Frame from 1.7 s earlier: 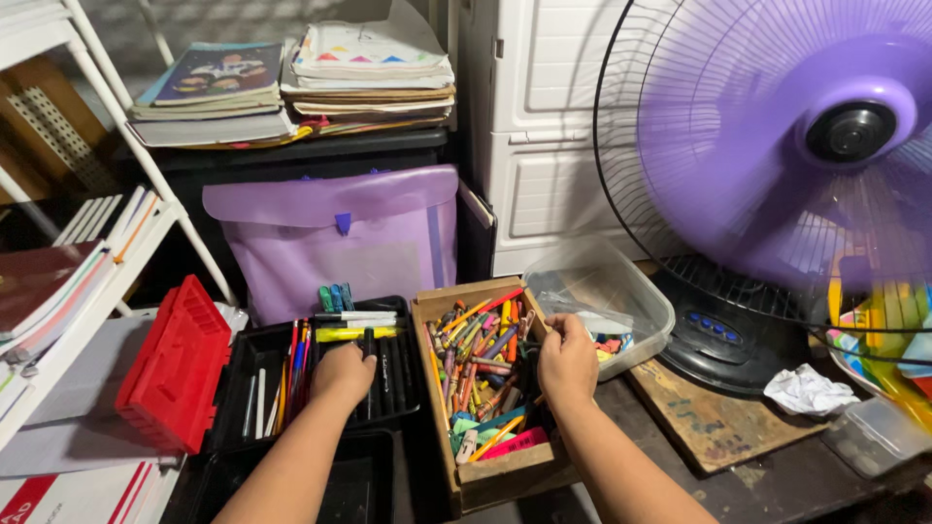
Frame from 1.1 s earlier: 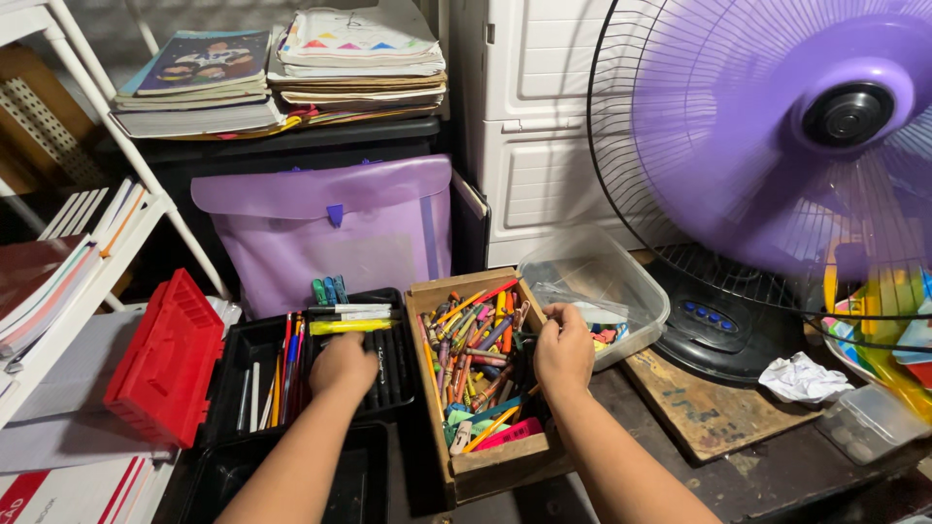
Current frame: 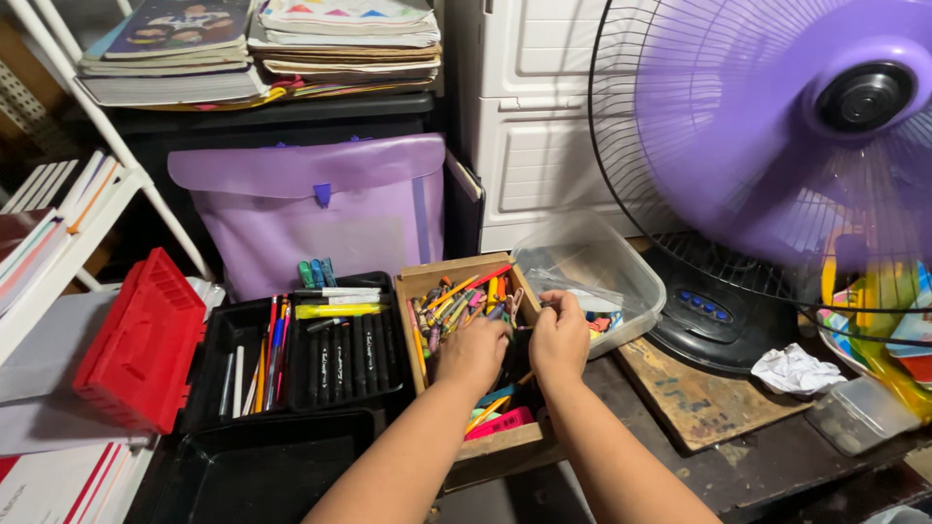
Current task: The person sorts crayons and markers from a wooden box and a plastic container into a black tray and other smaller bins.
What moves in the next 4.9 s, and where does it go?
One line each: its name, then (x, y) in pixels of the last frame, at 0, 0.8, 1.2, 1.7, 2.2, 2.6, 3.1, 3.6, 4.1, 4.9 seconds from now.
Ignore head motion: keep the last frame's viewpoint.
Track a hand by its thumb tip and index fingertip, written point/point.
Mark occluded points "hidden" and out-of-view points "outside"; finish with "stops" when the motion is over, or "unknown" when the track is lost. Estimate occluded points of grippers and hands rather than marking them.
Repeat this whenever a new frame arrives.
dark green clothespin: hidden (488, 310) (494, 310) (496, 312) (487, 303) (365, 247) (327, 264) (329, 270) (326, 264) (326, 273)
left hand: (508, 346)/(509, 333) (494, 316)/(477, 285) (500, 308)/(478, 288) (503, 318)/(485, 299) (494, 320)/(476, 285) (372, 264)/(358, 239) (332, 274)/(327, 258) (331, 277)/(327, 264) (333, 274)/(322, 245) (490, 337)/(500, 312)
right hand: (553, 309)/(547, 298) (496, 326)/(506, 312) (511, 321)/(513, 304) (513, 321)/(520, 300) (504, 322)/(516, 301) (501, 336)/(508, 314) (498, 335)/(505, 312) (497, 334)/(502, 308) (506, 330)/(506, 306) (547, 320)/(545, 290)

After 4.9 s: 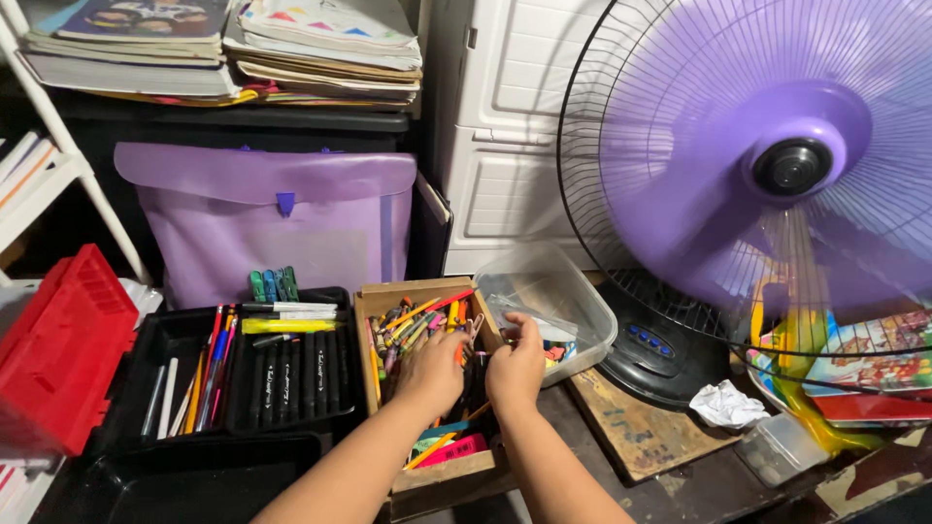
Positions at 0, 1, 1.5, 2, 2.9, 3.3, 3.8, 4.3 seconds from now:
pale pink clothespin: (473, 327) (451, 334) (309, 284) stops
yellow pencil with eraser: (434, 447) (434, 447) (434, 447) (434, 447) (434, 447) (434, 447) (472, 426) (414, 321)
left hand: (455, 361)/(466, 336) (444, 343)/(432, 339) (292, 282)/(309, 283) (306, 282)/(306, 289) (416, 343)/(424, 331) (455, 419)/(437, 418) (455, 439)/(449, 433) (429, 348)/(430, 338)
right hand: (511, 346)/(511, 317) (468, 353)/(474, 328) (475, 348)/(480, 326) (476, 346)/(478, 326) (509, 340)/(505, 317) (513, 342)/(506, 322) (509, 341)/(500, 330) (509, 342)/(502, 333)

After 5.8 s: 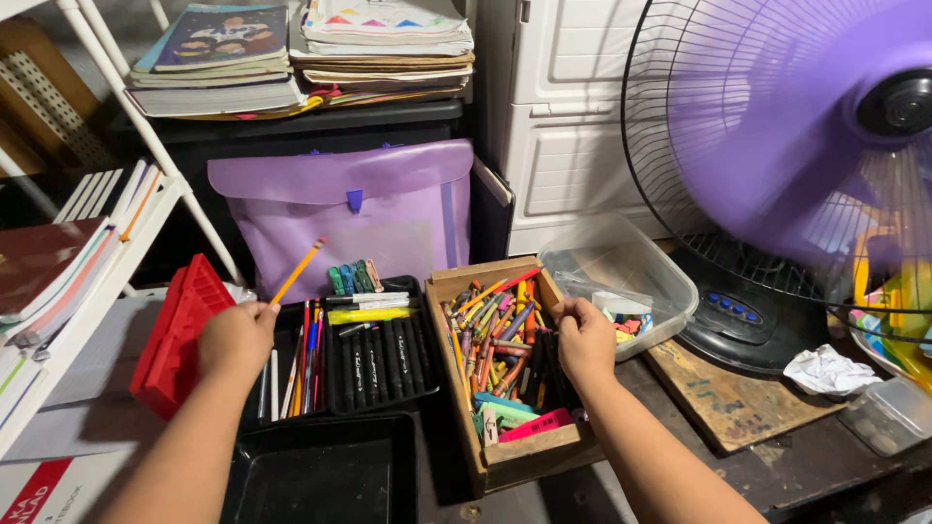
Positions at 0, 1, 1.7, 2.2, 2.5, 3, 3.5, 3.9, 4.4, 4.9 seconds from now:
yellow pencil with eraser: (296, 274) hidden (306, 354) stops
short yellow pencil: hidden hidden hidden hidden hidden hidden hidden hidden (516, 276) (288, 316)
left hand: (276, 307)/(267, 311) (342, 328)/(334, 327) (512, 392)/(492, 391) (512, 363)/(509, 352) (515, 363)/(507, 342) (517, 355)/(507, 357) (501, 351)/(499, 326) (525, 305)/(529, 282) (498, 276)/(499, 272) (270, 295)/(266, 293)
right hand: (567, 316)/(558, 310) (568, 318)/(557, 311) (567, 317)/(555, 311) (524, 330)/(523, 323) (548, 314)/(546, 309) (548, 312)/(546, 304) (565, 309)/(561, 298) (558, 310)/(556, 299) (557, 310)/(554, 301) (555, 313)/(552, 306)

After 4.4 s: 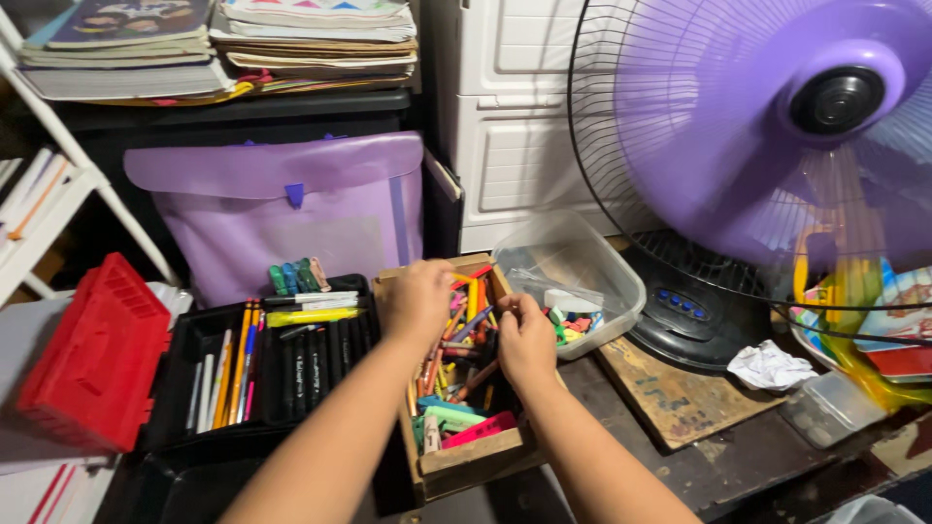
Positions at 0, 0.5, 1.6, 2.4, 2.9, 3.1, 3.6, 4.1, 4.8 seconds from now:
short yellow pencil: (459, 278) (215, 324) (206, 387) stops
purple marker: (472, 325) (472, 325) (472, 325) (472, 325) hidden hidden hidden (463, 324) (438, 299)
left hand: (448, 276)/(449, 272) (199, 300)/(196, 299) (351, 312)/(361, 292) (431, 335)/(432, 320) (435, 334)/(441, 326) (434, 331)/(440, 327) (452, 341)/(453, 327) (451, 334)/(448, 322) (423, 319)/(419, 299)
right hand: (509, 311)/(507, 301) (508, 313)/(505, 306) (506, 312)/(505, 305) (490, 335)/(486, 319) (477, 356)/(461, 330) (473, 357)/(460, 333) (479, 342)/(467, 327) (473, 332)/(483, 305) (476, 327)/(503, 288)

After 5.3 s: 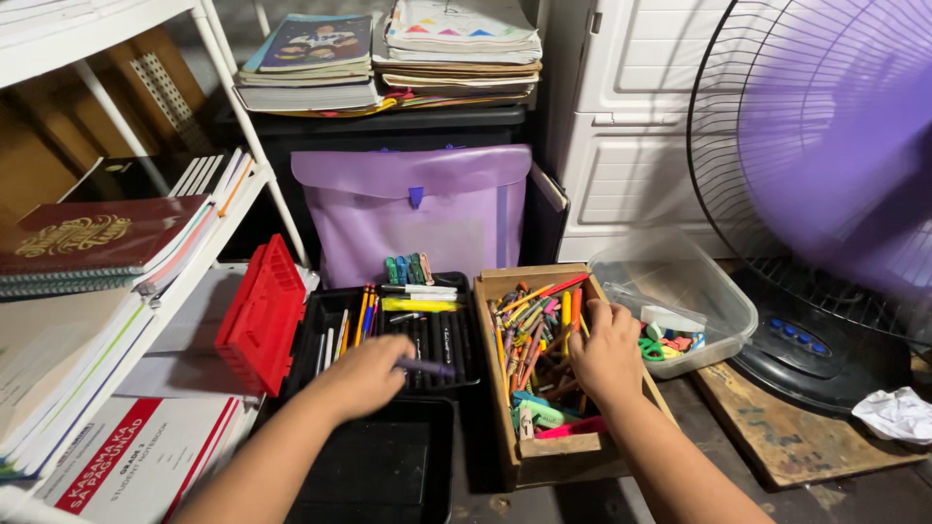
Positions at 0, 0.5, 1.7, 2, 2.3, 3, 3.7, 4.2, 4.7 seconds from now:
purple marker: (425, 367) (404, 412) (455, 415) (380, 301) (339, 278) (396, 339) (417, 311) (389, 312) (399, 310)
empty black plastic tray: (361, 463) (361, 463) (375, 460) (365, 417) (372, 360) (371, 359) (391, 348) (387, 347) (383, 351)
left hand: (401, 374)/(407, 360) (381, 407)/(396, 386) (438, 403)/(453, 397) (367, 311)/(369, 299) (318, 291)/(317, 291) (376, 338)/(385, 328) (411, 321)/(395, 315) (368, 319)/(358, 308) (375, 318)/(377, 271)

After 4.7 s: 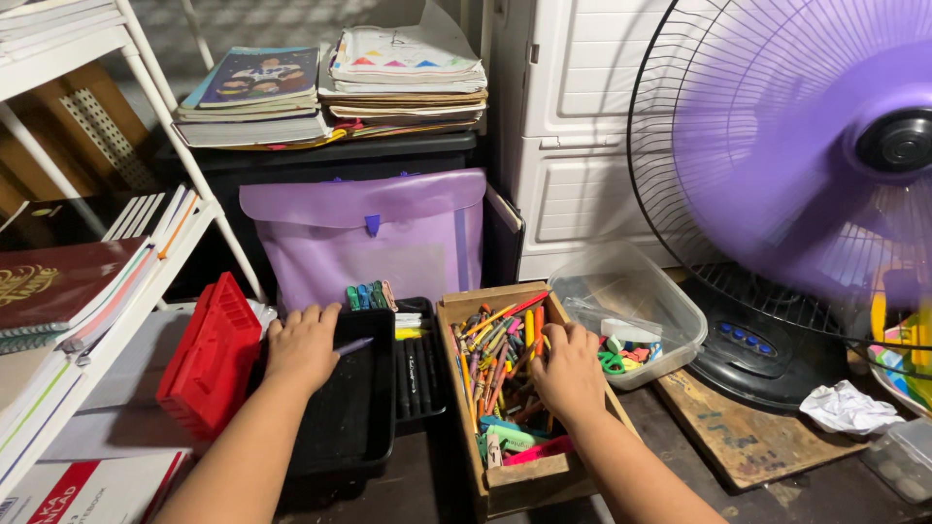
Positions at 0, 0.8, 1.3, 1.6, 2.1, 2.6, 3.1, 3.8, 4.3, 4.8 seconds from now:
purple marker: (352, 346) (291, 372) stops
empty black plastic tray: (338, 390) (372, 359) (359, 358) (327, 366) (352, 355) stops
left hand: (334, 352)/(334, 303) (302, 374)/(278, 338) (330, 351)/(318, 309) (438, 376)/(426, 334) (418, 409)/(426, 378) (386, 396)/(395, 355) (305, 348)/(298, 318) (295, 356)/(261, 332) (310, 344)/(291, 313) (314, 360)/(296, 326)
right hand: (538, 358)/(546, 328) (540, 359)/(548, 331) (544, 357)/(549, 327) (557, 353)/(551, 328) (552, 353)/(551, 332) (542, 356)/(541, 341) (538, 364)/(531, 342) (507, 384)/(505, 363) (462, 369)/(464, 353) (465, 367)/(470, 363)

